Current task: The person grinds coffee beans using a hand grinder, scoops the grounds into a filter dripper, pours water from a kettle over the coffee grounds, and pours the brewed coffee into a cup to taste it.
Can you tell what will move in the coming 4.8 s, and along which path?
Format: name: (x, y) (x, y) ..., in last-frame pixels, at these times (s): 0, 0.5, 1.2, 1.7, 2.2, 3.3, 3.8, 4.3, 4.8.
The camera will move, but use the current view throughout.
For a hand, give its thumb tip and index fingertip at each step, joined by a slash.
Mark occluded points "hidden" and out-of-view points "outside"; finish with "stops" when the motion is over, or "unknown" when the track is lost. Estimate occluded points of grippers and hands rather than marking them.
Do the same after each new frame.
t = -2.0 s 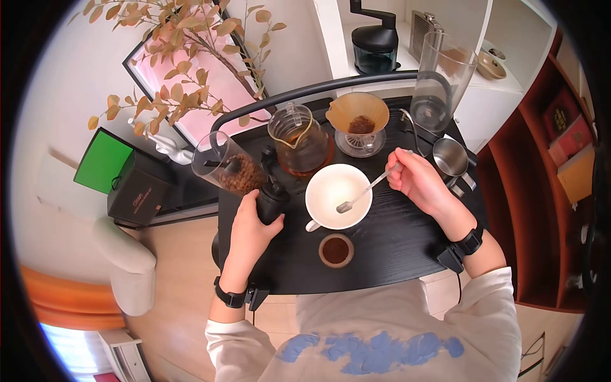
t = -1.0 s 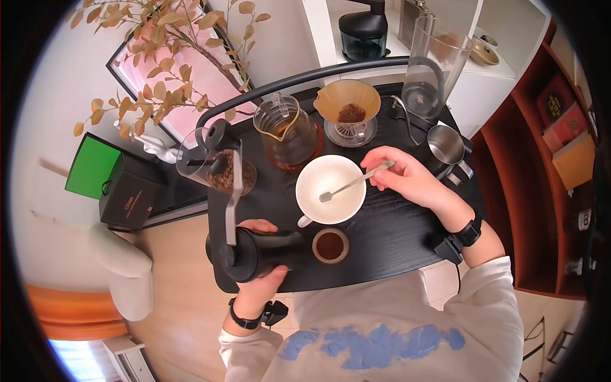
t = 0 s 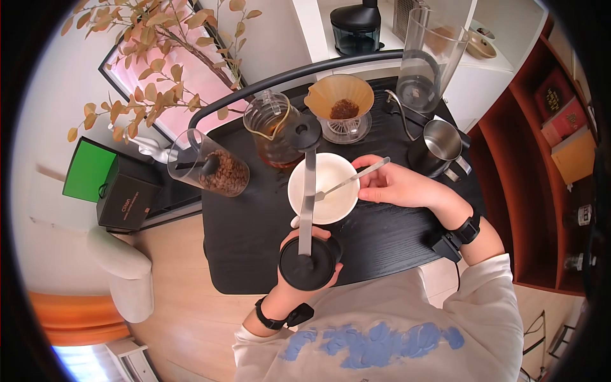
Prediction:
black hand grinder body: (313, 256) (309, 261) (313, 261) (311, 261) (310, 262) (312, 263) (312, 264) (336, 269) (327, 273)
black grinder lid with metal crank handle: (305, 261) (302, 265) (312, 259) (306, 262) (305, 264) (309, 265) (310, 265) (313, 273) (328, 274)
left hand: (341, 266)/(325, 237) (336, 270)/(317, 242) (340, 271)/(325, 235) (335, 271)/(319, 242) (337, 273)/(320, 243) (334, 272)/(317, 241) (333, 273)/(317, 240) (339, 278)/(326, 245) (343, 284)/(336, 242)
right hand: (359, 194)/(350, 174) (382, 257)/(368, 251) (329, 290)/(301, 243) (373, 257)/(372, 229) (388, 206)/(397, 196) (389, 187)/(381, 176) (400, 194)/(381, 177) (334, 301)/(303, 246) (330, 305)/(289, 266)

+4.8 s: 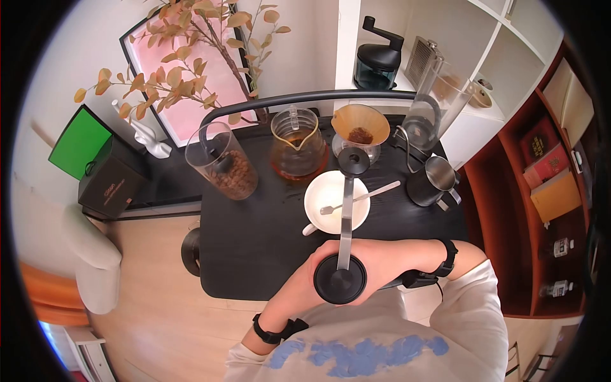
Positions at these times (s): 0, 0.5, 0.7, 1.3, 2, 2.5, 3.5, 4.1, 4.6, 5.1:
black grinder lid with metal crank handle: (341, 277) (338, 271) (340, 273) (341, 271) (350, 265) (352, 276) (334, 292) (339, 278) (339, 270) (339, 276)
right hand: (344, 305)/(309, 266) (326, 304)/(311, 254) (349, 297)/(313, 257) (340, 299)/(308, 263) (353, 298)/(311, 266) (346, 307)/(313, 270) (344, 298)/(310, 273) (338, 302)/(309, 258) (336, 296)/(311, 256) (350, 298)/(311, 260)

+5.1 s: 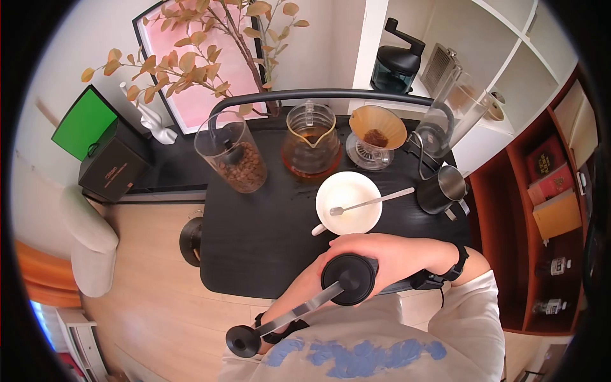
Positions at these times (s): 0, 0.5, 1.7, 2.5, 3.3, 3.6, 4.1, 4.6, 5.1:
black hand grinder body: (352, 275) (350, 275) (349, 259) (351, 266) (357, 272) (342, 272) (351, 266) stops
black grinder lid with metal crank handle: (347, 280) (350, 277) (355, 252) (356, 266) (349, 274) (342, 272) (358, 262) (357, 269) (357, 269)
left hand: (356, 286)/(350, 253) (356, 292)/(352, 256) (349, 284)/(336, 243) (356, 290)/(338, 243) stops
right hand: (357, 303)/(321, 262) (355, 303)/(321, 264) (340, 290)/(333, 233) (343, 299)/(329, 248) (357, 301)/(325, 248) (337, 296)/(324, 248) (351, 297)/(333, 238) (338, 294)/(333, 243) (344, 296)/(330, 250)

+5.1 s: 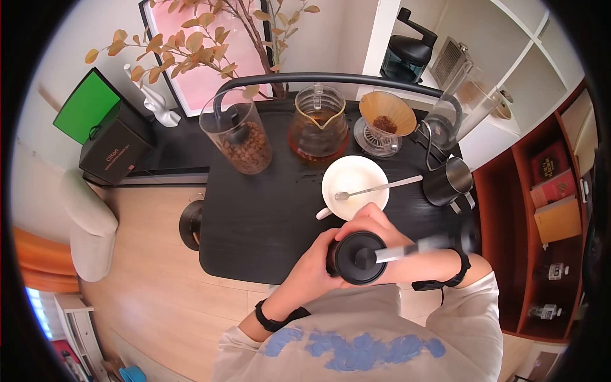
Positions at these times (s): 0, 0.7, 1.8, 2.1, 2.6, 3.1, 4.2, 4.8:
black hand grinder body: (354, 258) (349, 255) (350, 258) (355, 273) (351, 272) (348, 265) (334, 268) (333, 262)
black grinder lid with metal crank handle: (362, 257) (350, 255) (353, 255) (360, 273) (354, 272) (353, 263) (342, 265) (341, 259)
left hand: (357, 275)/(345, 232) (358, 277)/(344, 232) (358, 281)/(350, 239) (360, 292)/(361, 250) (354, 278)/(345, 249) (354, 281)/(341, 239) (342, 292)/(346, 240) (348, 286)/(348, 234)
right hand: (348, 284)/(336, 235) (342, 278)/(332, 229) (345, 285)/(332, 238) (357, 306)/(327, 261) (339, 302)/(325, 253) (337, 298)/(333, 236) (336, 278)/(344, 247) (336, 270)/(351, 242)

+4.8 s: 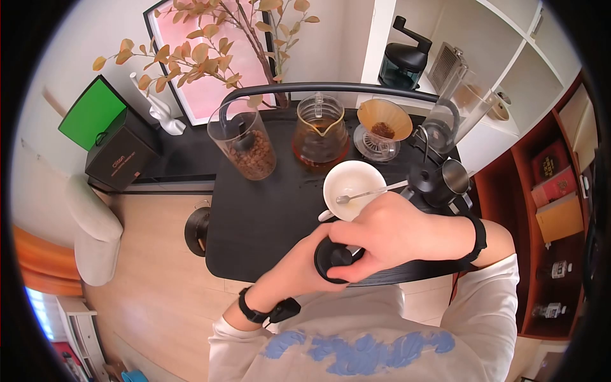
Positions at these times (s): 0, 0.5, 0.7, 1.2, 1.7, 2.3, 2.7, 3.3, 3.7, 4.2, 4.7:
black hand grinder body: (334, 261) (332, 256) (336, 266) (335, 258) (334, 257) (343, 271) (338, 257) (317, 258) (321, 260) (331, 259) (335, 258)
black grinder lid with metal crank handle: (341, 257) (338, 253) (341, 263) (341, 255) (339, 255) (349, 267) (404, 226) (372, 261) (364, 252) (356, 252) (356, 252)
black long-handled coffee scoop: (243, 136) (243, 136) (243, 136) (243, 136) (243, 136) (243, 136) (243, 136) (243, 136) (243, 136) (243, 136) (243, 119)
left hand: (348, 284)/(348, 234) (350, 276)/(341, 224) (349, 287)/(350, 235) (354, 283)/(353, 231) (349, 282)/(350, 228) (340, 295)/(371, 253) (345, 285)/(356, 237) (338, 276)/(325, 238) stops
right hand: (336, 267)/(350, 240) (332, 263)/(349, 238) (337, 269)/(355, 245) (339, 272)/(356, 248) (337, 260)/(351, 240) (349, 277)/(366, 254) (388, 268)/(398, 212) (373, 276)/(373, 260) (367, 264)/(365, 248) (293, 179)/(291, 154) (230, 107)/(236, 105)

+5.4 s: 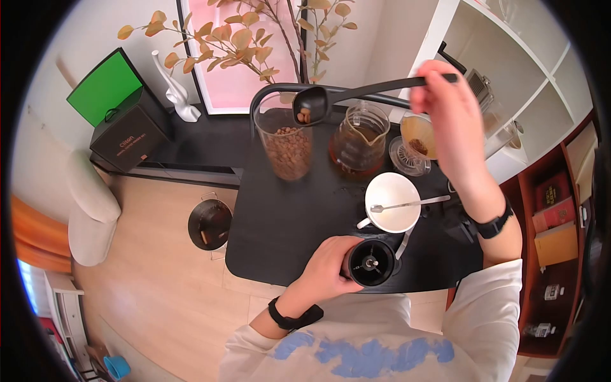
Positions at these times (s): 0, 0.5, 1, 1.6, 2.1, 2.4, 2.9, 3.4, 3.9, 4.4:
black hand grinder body: (370, 263) (363, 263) (361, 266) (365, 262) (355, 264) (347, 264) (351, 264) (352, 264) (351, 263) (359, 264)
black grinder lid with metal crank handle: (398, 255) (398, 255) (398, 255) (398, 255) (398, 255) (392, 262) (414, 262) (374, 260) (373, 260) (369, 261)
black long-handled coffee scoop: (358, 92) (440, 243) (436, 232) (319, 104) (294, 134) stops
left hand: (366, 279)/(363, 242) (365, 283)/(359, 243) (365, 283)/(359, 241) (366, 280)/(361, 242) (364, 282)/(360, 247) (360, 278)/(356, 249) (361, 277)/(356, 251) (374, 284)/(368, 244) (365, 284)/(357, 242) (386, 282)/(377, 251)
right hand: (430, 75)/(414, 70) (509, 251)/(506, 248) (507, 234)/(502, 230) (361, 108)/(351, 94) (421, 267)/(410, 256) (403, 271)/(394, 255) (414, 282)/(402, 255) (379, 291)/(367, 243) (377, 293)/(361, 248) (375, 280)/(362, 246)

